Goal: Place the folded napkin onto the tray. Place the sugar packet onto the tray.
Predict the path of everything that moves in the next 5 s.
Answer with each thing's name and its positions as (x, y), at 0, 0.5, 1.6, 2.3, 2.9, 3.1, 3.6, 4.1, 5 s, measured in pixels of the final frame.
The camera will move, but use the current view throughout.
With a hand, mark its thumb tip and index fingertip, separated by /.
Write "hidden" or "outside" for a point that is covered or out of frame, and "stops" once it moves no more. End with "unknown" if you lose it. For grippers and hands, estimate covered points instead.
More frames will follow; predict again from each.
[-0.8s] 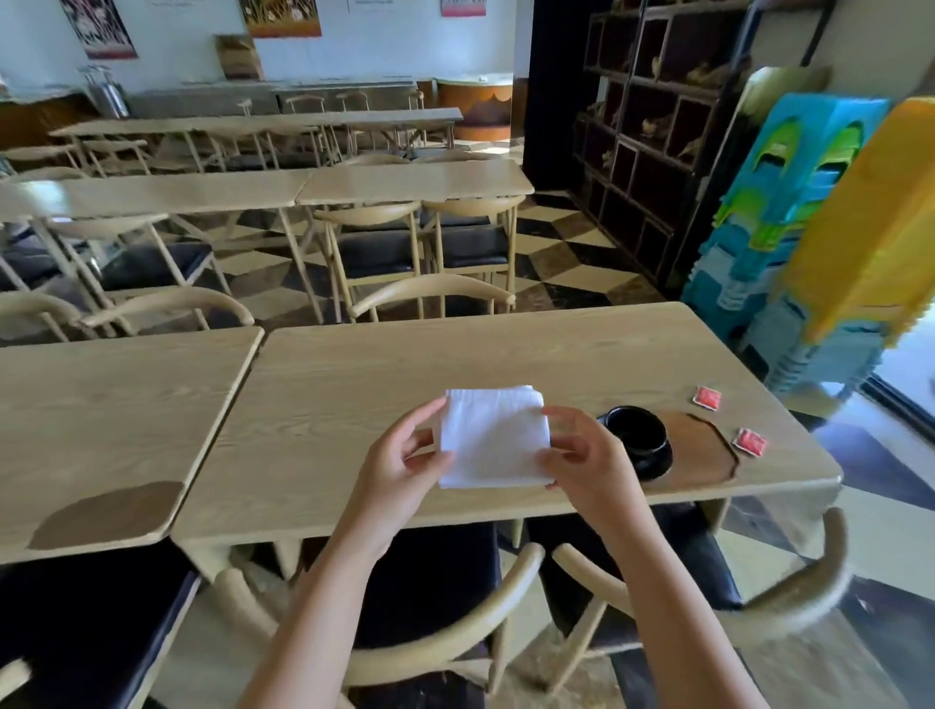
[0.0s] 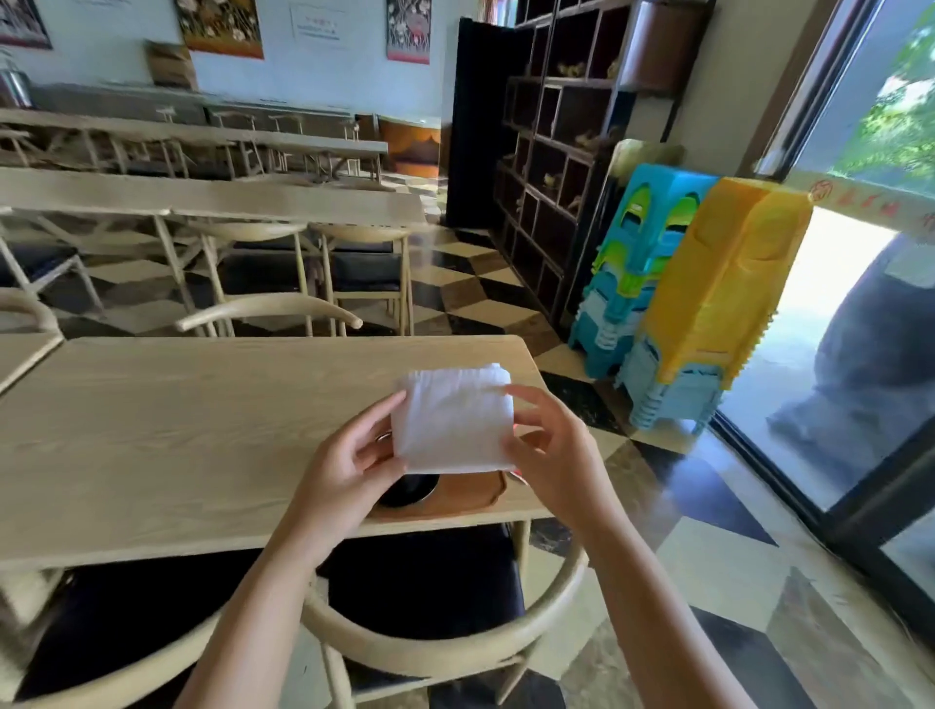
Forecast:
folded white napkin: (454, 420) (456, 380) (477, 439) stops
red sugar packet: (504, 426) (504, 426) (504, 426) (504, 426) (504, 426) (504, 426) (517, 433) (546, 332) (552, 252)
red sugar packet: (527, 470) (527, 470) (527, 470) (527, 470) (527, 470) (527, 470) (534, 472) (515, 356) (539, 262)
left hand: (417, 459)/(406, 391) (422, 410)/(424, 360) (467, 470)/(453, 437) (495, 473)/(473, 473) (495, 474)/(471, 464) (518, 463)/(512, 456) (522, 494)/(525, 478) (511, 352)/(521, 350) (527, 252)/(517, 254)
right hand: (509, 440)/(495, 389) (493, 399)/(486, 361) (492, 458)/(494, 439) (485, 479)/(484, 443) (491, 458)/(485, 434) (515, 428)/(510, 405) (516, 435)/(519, 426) (549, 342)/(546, 322) (547, 263)/(552, 257)

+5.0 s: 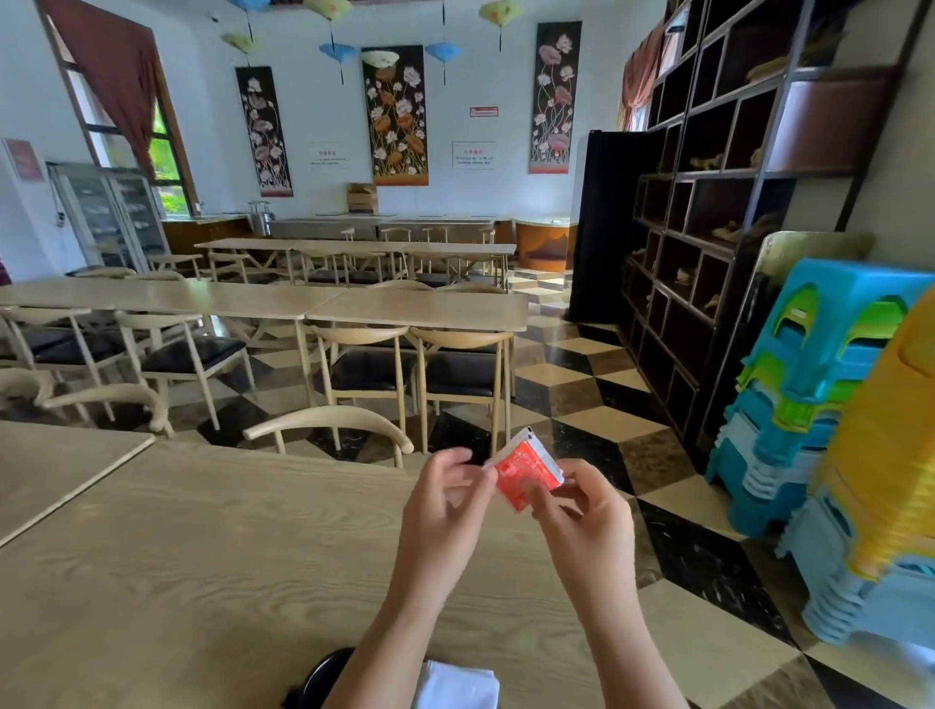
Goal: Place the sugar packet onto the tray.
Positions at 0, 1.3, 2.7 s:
red sugar packet: (527, 466) (457, 588) outside
red sugar packet: (520, 471) (453, 582) outside
left hand: (489, 460)/(484, 455) (428, 591)/(433, 582) outside
right hand: (525, 480)/(525, 478) (481, 588)/(477, 589) outside

